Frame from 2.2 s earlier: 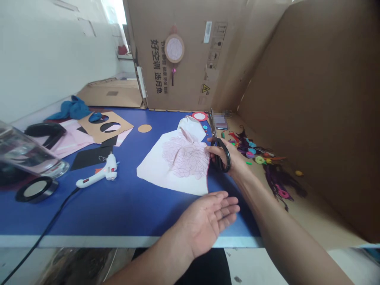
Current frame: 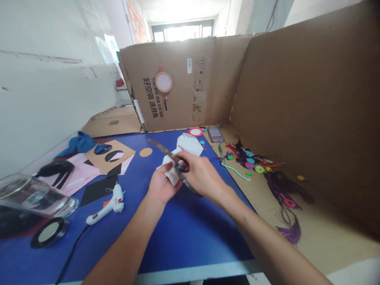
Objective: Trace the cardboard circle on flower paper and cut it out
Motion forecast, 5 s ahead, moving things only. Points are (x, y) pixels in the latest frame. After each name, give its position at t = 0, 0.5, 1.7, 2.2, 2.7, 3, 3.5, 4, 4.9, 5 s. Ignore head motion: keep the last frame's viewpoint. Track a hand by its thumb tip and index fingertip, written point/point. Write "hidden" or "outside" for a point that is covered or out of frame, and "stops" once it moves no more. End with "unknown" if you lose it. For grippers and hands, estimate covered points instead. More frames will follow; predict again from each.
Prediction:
black-handled scissors: (176, 164) (191, 149) (196, 151) (197, 150) (201, 147) (204, 144) (204, 143) (204, 144) (197, 171) (197, 172)
pink flower-patterned paper: (180, 154) (169, 153) (177, 164) (179, 163) (179, 161) (180, 161) (180, 160) (175, 157) (164, 154) (164, 154)
left hand: (174, 164)/(180, 158) (159, 163)/(164, 152) (185, 168)/(184, 165) (181, 165)/(179, 156) (184, 169)/(177, 151) (186, 171)/(181, 152) (185, 169)/(178, 151) (179, 166)/(171, 149) (172, 163)/(163, 146) (171, 163)/(162, 146)
right hand: (182, 169)/(174, 161) (180, 145)/(184, 150) (185, 158)/(190, 149) (186, 157)/(192, 150) (191, 158)/(196, 148) (193, 155)/(198, 145) (193, 152)/(197, 145) (194, 144)/(198, 146) (195, 168)/(190, 175) (194, 170)/(190, 176)

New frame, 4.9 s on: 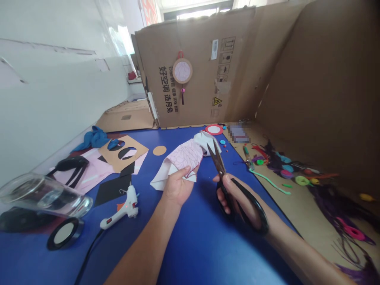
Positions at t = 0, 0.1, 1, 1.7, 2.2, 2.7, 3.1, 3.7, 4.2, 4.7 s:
black-handled scissors: (225, 179) (224, 180) (225, 189) (227, 188) (227, 190) stops
left hand: (193, 166)/(181, 145) (192, 166)/(180, 145) (192, 168)/(182, 145) (192, 168)/(184, 144) (192, 168)/(181, 143) (194, 168)/(184, 144) (196, 170)/(187, 144) (197, 171)/(189, 146) stops
right hand: (223, 176)/(213, 181) (223, 178)/(213, 183) (224, 185)/(214, 191) (226, 187)/(217, 192) (225, 192)/(216, 194) stops

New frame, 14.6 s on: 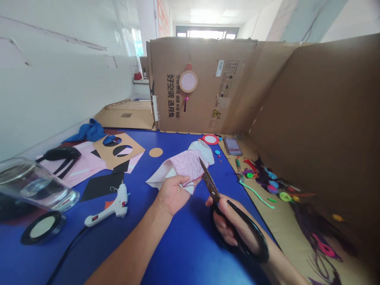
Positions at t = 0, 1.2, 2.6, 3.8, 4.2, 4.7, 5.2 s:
left hand: (192, 177)/(189, 152) (192, 180)/(190, 152) (192, 180)/(190, 153) (191, 170)/(188, 154) stops

